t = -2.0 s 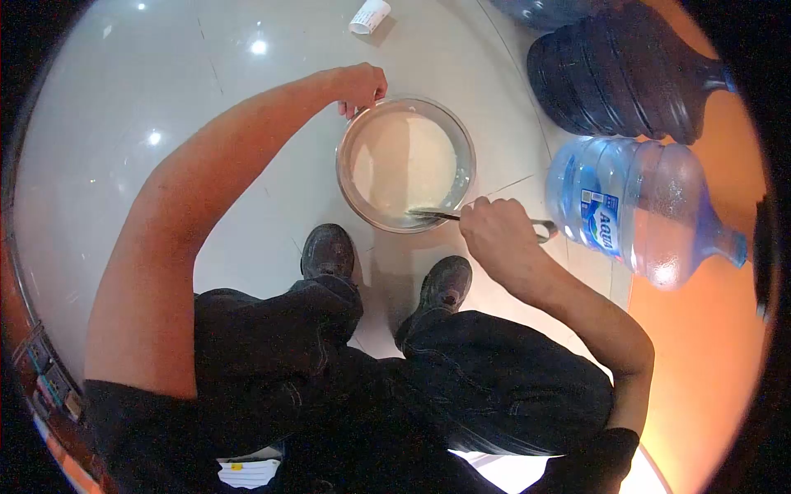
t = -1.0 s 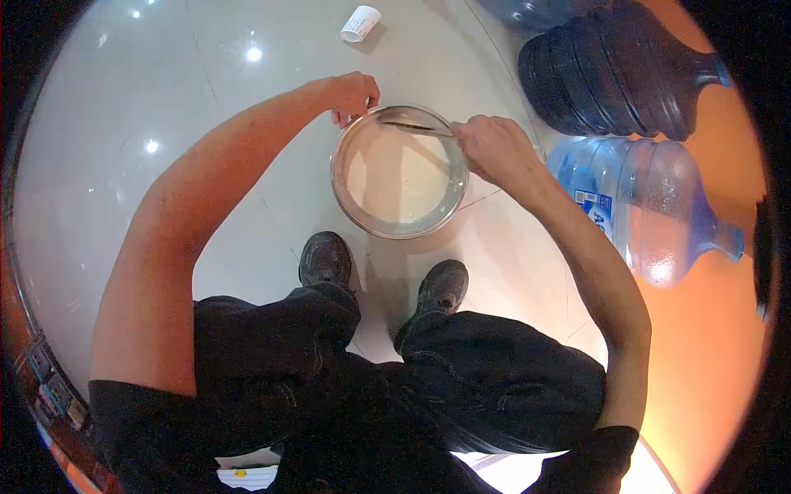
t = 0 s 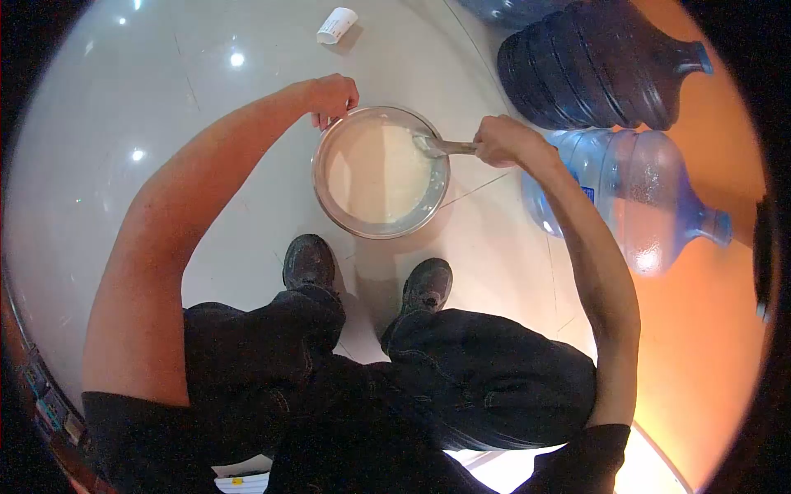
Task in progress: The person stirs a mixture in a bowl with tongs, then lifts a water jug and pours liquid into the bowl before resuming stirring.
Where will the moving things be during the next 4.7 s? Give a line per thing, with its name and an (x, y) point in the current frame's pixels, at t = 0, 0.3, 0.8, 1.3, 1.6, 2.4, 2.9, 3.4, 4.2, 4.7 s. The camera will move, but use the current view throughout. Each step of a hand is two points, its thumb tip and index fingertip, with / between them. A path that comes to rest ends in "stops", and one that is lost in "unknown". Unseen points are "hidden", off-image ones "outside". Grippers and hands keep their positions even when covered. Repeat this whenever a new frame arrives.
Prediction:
metal tongs: (480, 148) (466, 153) (482, 160) (474, 168) (479, 167) (430, 220) (451, 220) (456, 170) (485, 176) (483, 165)
right hand: (492, 147)/(490, 149) (476, 157)/(474, 154) (486, 159)/(487, 158) (477, 173)/(477, 171) (481, 173)/(482, 173) (438, 229)/(431, 213) (449, 228)/(451, 219) (462, 173)/(463, 171) (493, 177)/(490, 176) (489, 170)/(492, 171)

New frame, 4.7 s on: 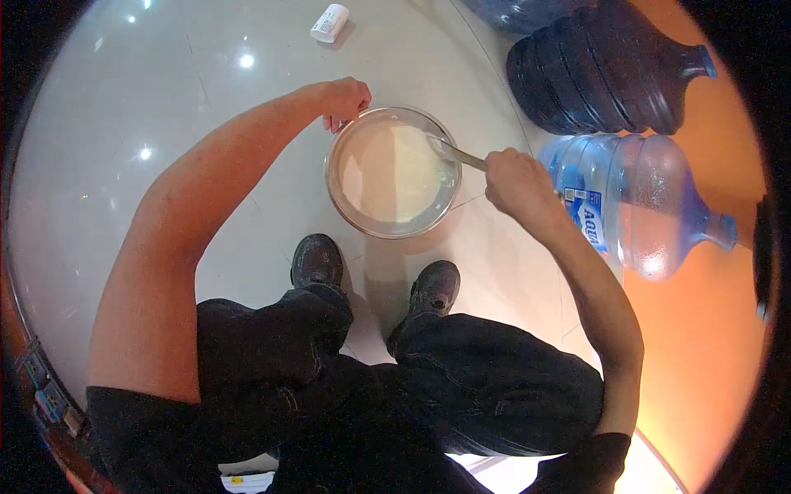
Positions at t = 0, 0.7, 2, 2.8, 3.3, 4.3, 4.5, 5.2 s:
metal tongs: (492, 168) (483, 159) (457, 215) (471, 218) (460, 211) (497, 142) (483, 121) (491, 171)
right hand: (499, 173)/(501, 175) (479, 162)/(481, 166) (470, 217)/(460, 203) (476, 226)/(472, 212) (466, 214)/(465, 207) (496, 142)/(498, 140) (478, 119)/(480, 119) (497, 180)/(496, 174)

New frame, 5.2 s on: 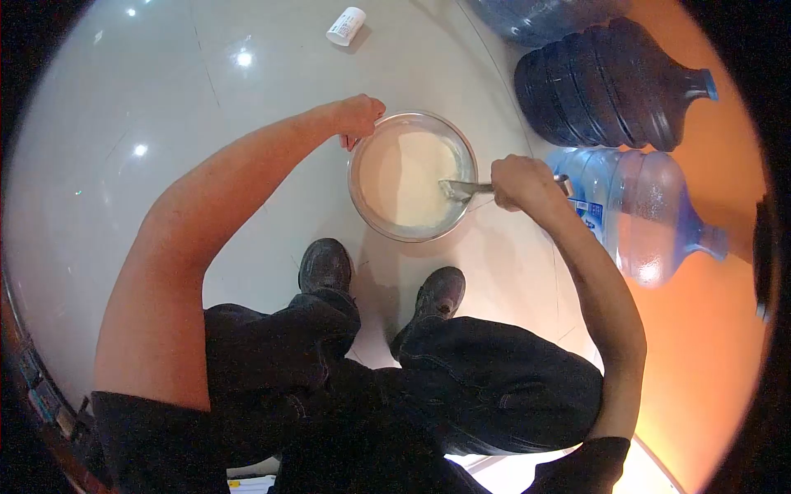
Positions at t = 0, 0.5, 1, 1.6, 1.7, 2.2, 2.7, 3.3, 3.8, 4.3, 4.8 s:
metal tongs: (506, 188) (482, 133) (507, 180) (465, 215) (463, 209) (450, 195) (457, 218) (483, 195) (467, 166) (453, 161) (490, 141)
right hand: (512, 196)/(510, 190) (481, 137)/(484, 139) (503, 177)/(504, 179) (469, 221)/(470, 217) (466, 212)/(464, 206) (462, 204)/(458, 191) (457, 221)/(447, 198) (478, 200)/(480, 192) (447, 169)/(448, 169) (433, 169)/(434, 168) (483, 145)/(478, 143)

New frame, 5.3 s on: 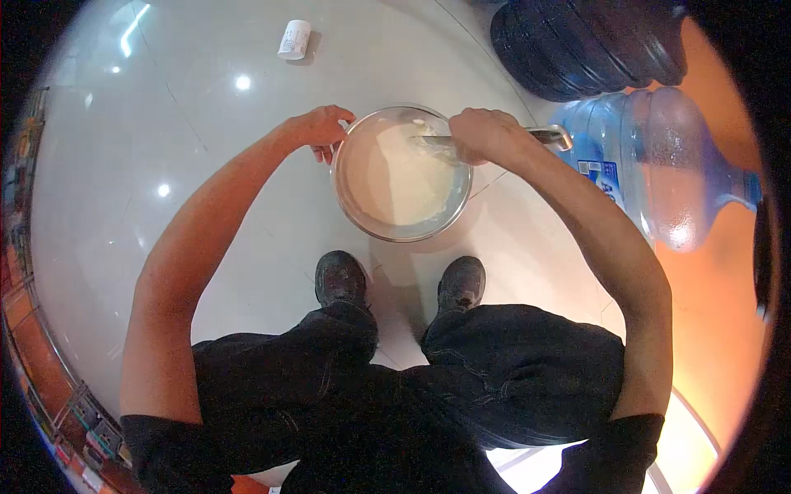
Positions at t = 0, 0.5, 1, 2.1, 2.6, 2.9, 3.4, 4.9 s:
metal tongs: (494, 141) (499, 136) (501, 129) (494, 170) (498, 152) (504, 153) (503, 144) (469, 122)
right hand: (474, 150)/(471, 143) (481, 151)/(474, 140) (471, 136)/(470, 133) (478, 176)/(475, 168) (480, 151)/(479, 147) (487, 164)/(483, 154) (483, 148)/(477, 140) (445, 125)/(449, 129)

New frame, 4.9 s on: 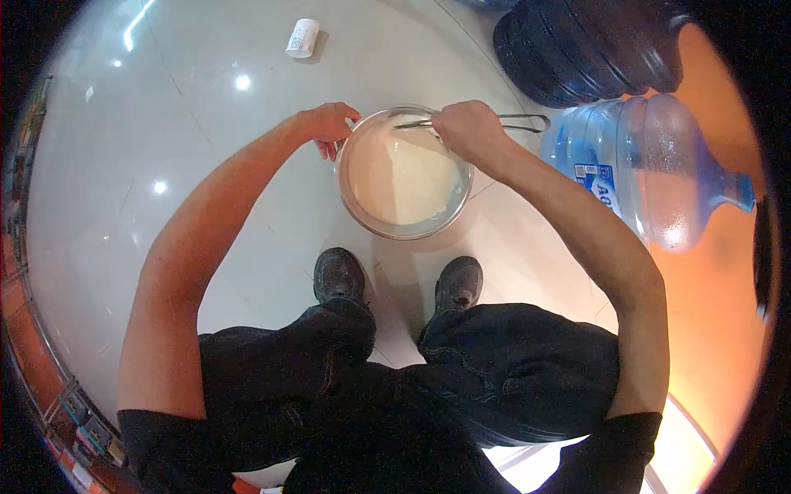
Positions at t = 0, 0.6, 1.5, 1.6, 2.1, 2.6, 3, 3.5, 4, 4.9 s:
metal tongs: (472, 123) (501, 180) (449, 117) (435, 117) (485, 136) (497, 182) (462, 204) (446, 234) (443, 207) (460, 122)
right hand: (448, 126)/(452, 130) (479, 182)/(483, 184) (419, 122)/(426, 126) (412, 126)/(419, 130) (459, 133)/(463, 137) (481, 191)/(478, 184) (439, 212)/(447, 208) (426, 230)/(425, 217) (420, 210)/(425, 209) (448, 130)/(445, 126)

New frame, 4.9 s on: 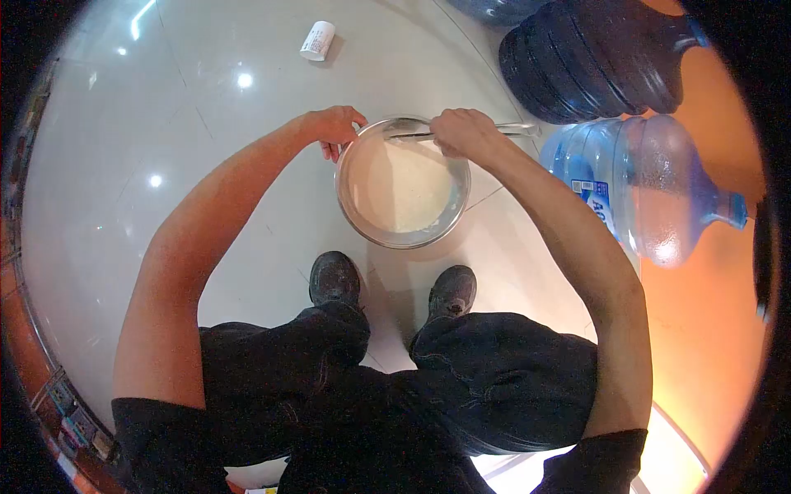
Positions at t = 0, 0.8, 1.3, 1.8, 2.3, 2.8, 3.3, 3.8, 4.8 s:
metal tongs: (463, 133) (467, 215) (478, 185) (468, 221) (463, 237) (480, 220) (471, 168) (468, 160) (428, 230)
right hand: (451, 140)/(449, 136) (451, 214)/(456, 217) (457, 184)/(463, 187) (458, 230)/(456, 224) (443, 235)/(444, 229) (458, 225)/(464, 228) (450, 170)/(455, 175) (454, 158)/(456, 159) (414, 237)/(422, 232)

